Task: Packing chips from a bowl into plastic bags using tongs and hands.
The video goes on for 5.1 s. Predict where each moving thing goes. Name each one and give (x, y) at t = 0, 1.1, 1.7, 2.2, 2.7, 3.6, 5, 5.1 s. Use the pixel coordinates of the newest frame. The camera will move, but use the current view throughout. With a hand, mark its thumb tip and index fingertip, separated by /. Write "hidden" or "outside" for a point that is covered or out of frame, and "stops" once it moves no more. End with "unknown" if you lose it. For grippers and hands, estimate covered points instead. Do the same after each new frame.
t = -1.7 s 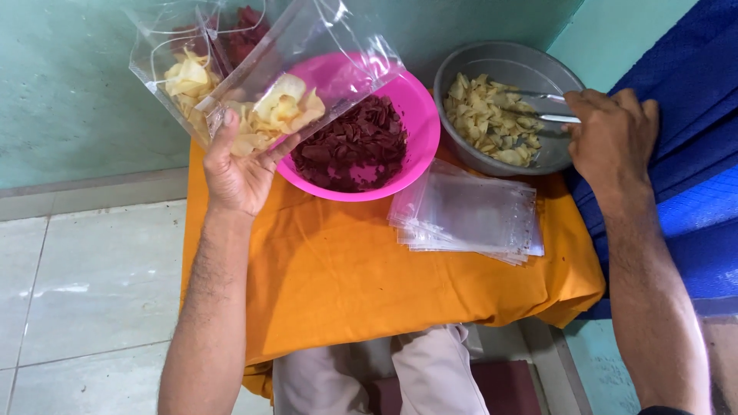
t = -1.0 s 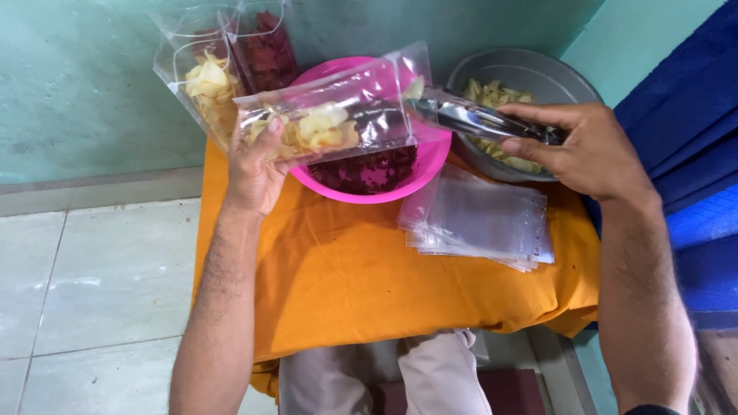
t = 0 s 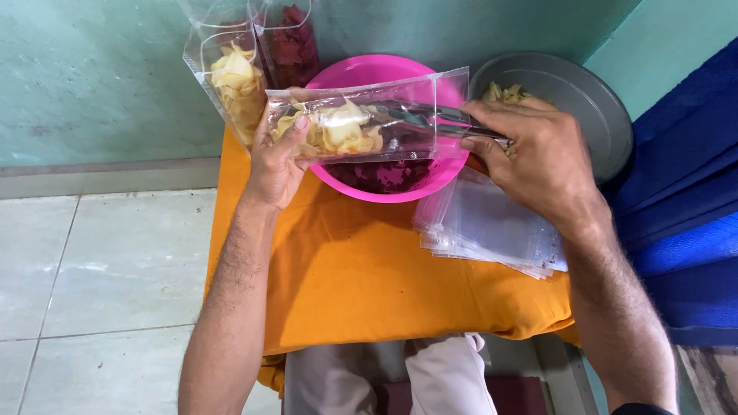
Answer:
clear plastic bag of yellow chips: (364, 119) (353, 92) (356, 93) (357, 98) (363, 110) (366, 124) (357, 94) (357, 95)
metal tongs: (432, 119) (582, 124) (585, 124) (563, 111) (478, 118) (430, 123) (582, 118) (574, 119)
left hand: (308, 120)/(300, 89) (295, 109)/(289, 93) (298, 107)/(294, 91) (304, 107)/(283, 84) (307, 114)/(296, 90) (308, 116)/(306, 96) (298, 104)/(302, 96) (298, 105)/(301, 96)
right hand: (465, 140)/(465, 103) (588, 145)/(607, 139) (599, 144)/(611, 118) (582, 141)/(588, 112) (500, 143)/(502, 112) (460, 139)/(458, 106) (591, 139)/(601, 111) (586, 139)/(596, 115)

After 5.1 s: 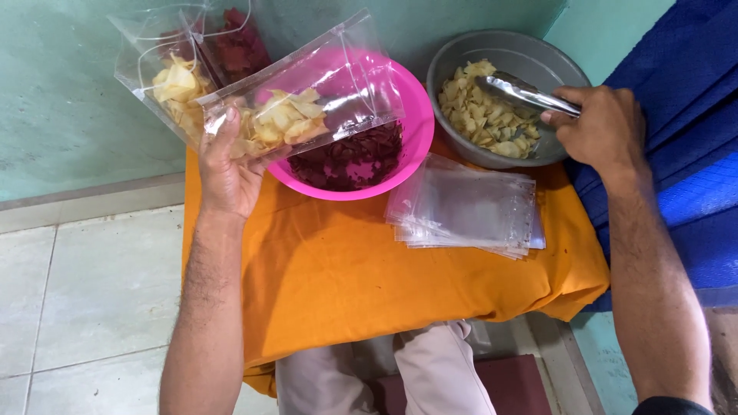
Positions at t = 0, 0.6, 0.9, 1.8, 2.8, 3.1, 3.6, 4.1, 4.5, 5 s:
clear plastic bag of yellow chips: (302, 96) (304, 96) (303, 96) (310, 115) (299, 93) (297, 90) (302, 91) (305, 97) (303, 104) (299, 102)
metal tongs: (533, 96) (517, 113) (527, 101) (414, 117) (483, 67) (533, 93) (543, 90) (530, 70) (446, 97) (398, 94)
right hand: (547, 114)/(554, 89) (533, 136)/(538, 103) (542, 120)/(545, 101) (455, 139)/(445, 115) (523, 85)/(521, 75) (544, 113)/(563, 83) (551, 106)/(562, 79) (550, 98)/(559, 75) (478, 126)/(475, 91) (429, 124)/(431, 75)

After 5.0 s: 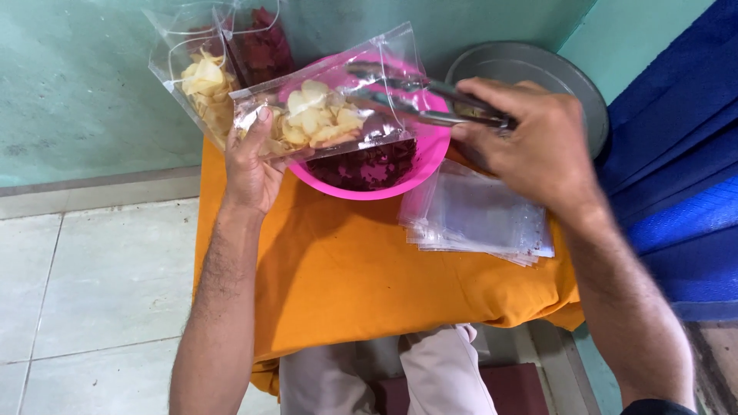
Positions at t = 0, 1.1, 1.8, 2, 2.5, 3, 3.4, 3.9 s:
metal tongs: (427, 98) (556, 107) (427, 110) (383, 105) (539, 58) (555, 108) (561, 105) (538, 91)
left hand: (271, 112)/(272, 96) (267, 110)/(266, 100) (263, 109)/(268, 92) (263, 110)/(268, 95) (256, 107)/(265, 99) (259, 107)/(265, 102) (258, 106)/(267, 102) (271, 108)/(266, 91)
right hand: (455, 129)/(461, 81) (566, 123)/(574, 103) (462, 134)/(456, 113) (421, 125)/(419, 105) (566, 86)/(572, 64) (558, 118)/(578, 102) (572, 119)/(581, 97) (571, 117)/(566, 97)

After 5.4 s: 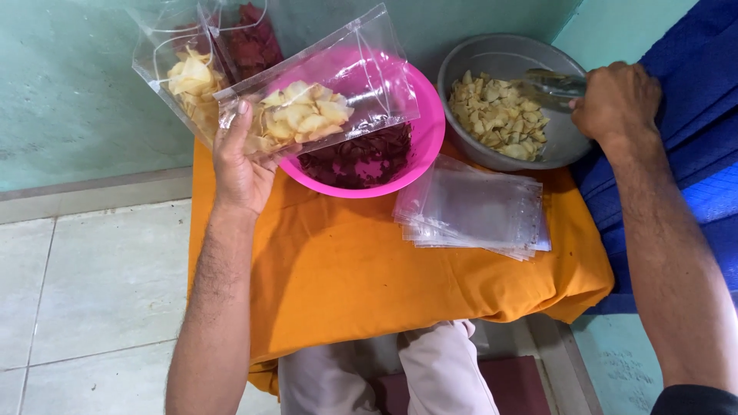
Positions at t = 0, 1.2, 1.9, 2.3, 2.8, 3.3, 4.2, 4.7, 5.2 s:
clear plastic bag of yellow chips: (318, 92) (321, 97) (318, 99) (311, 87) (316, 91) (319, 144) (237, 201) (214, 218) (225, 194)
metal tongs: (562, 88) (509, 83) (378, 98) (516, 93) (528, 124) (549, 137) stops
left hand: (250, 107)/(257, 99) (264, 110)/(233, 92) (256, 107)/(254, 91) (247, 103)/(247, 93) (241, 100)/(254, 98) (224, 164)/(249, 149) (271, 252)/(203, 167) (285, 257)/(232, 192) (261, 233)/(241, 200)
right hand: (571, 102)/(592, 91) (537, 108)/(538, 85) (424, 113)/(416, 99) (545, 125)/(541, 106) (532, 136)/(537, 112) (326, 280)/(329, 191) (273, 259)/(276, 202) (283, 260)/(268, 197) (284, 250)/(281, 201)

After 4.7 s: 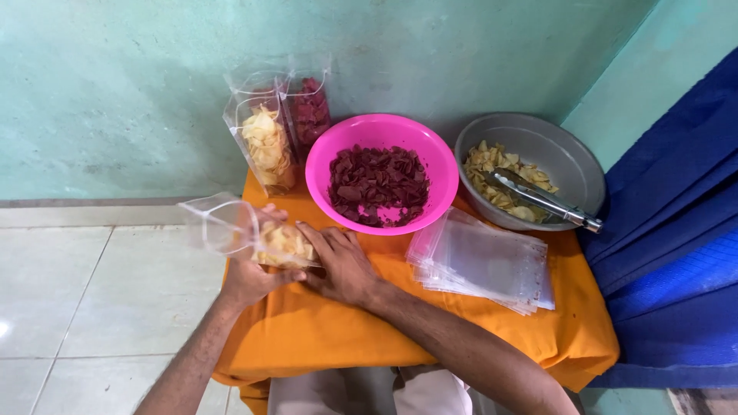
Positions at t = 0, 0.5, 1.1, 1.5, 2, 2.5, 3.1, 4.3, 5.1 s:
clear plastic bag of yellow chips: (254, 235) (265, 217) (269, 209) (266, 185) (269, 193) (278, 188) (272, 187) (257, 193) (249, 198)
left hand: (304, 277)/(272, 216) (288, 254)/(276, 224) (305, 254)/(286, 216) (291, 216)/(269, 179) (296, 221)/(285, 208) (304, 229)/(283, 205) (300, 228)/(285, 211) (295, 229)/(281, 218) (272, 223)/(277, 214)
right hand: (303, 280)/(299, 223) (305, 271)/(308, 229) (307, 259)/(310, 215) (295, 249)/(305, 199) (299, 248)/(308, 197) (297, 254)/(307, 205) (298, 248)/(311, 197) (295, 263)/(303, 211) (290, 279)/(293, 220)

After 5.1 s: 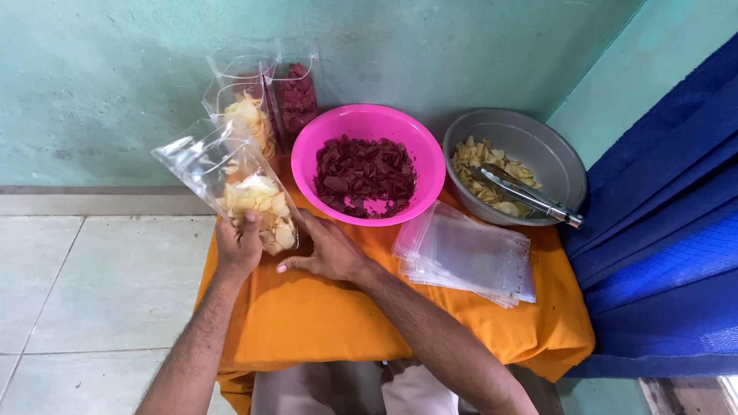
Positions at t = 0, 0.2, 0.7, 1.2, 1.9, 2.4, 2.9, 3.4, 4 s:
clear plastic bag of yellow chips: (233, 187) (239, 190) (230, 193) (225, 200) (228, 200) (233, 201) (242, 197) stops
left hand: (257, 213)/(262, 204) (282, 232)/(262, 198) (255, 231)/(258, 210) (264, 224)/(256, 201) (263, 245)/(254, 202) (268, 244)/(258, 198) (255, 246)/(266, 205) (258, 234)/(261, 207) (257, 235)/(254, 216)
right hand: (276, 270)/(279, 210) (284, 250)/(287, 207) (280, 261)/(282, 204) (273, 271)/(275, 201) (281, 252)/(281, 210) (280, 254)/(283, 219) (278, 259)/(290, 237) (278, 261)/(288, 228) (276, 265)/(285, 218)

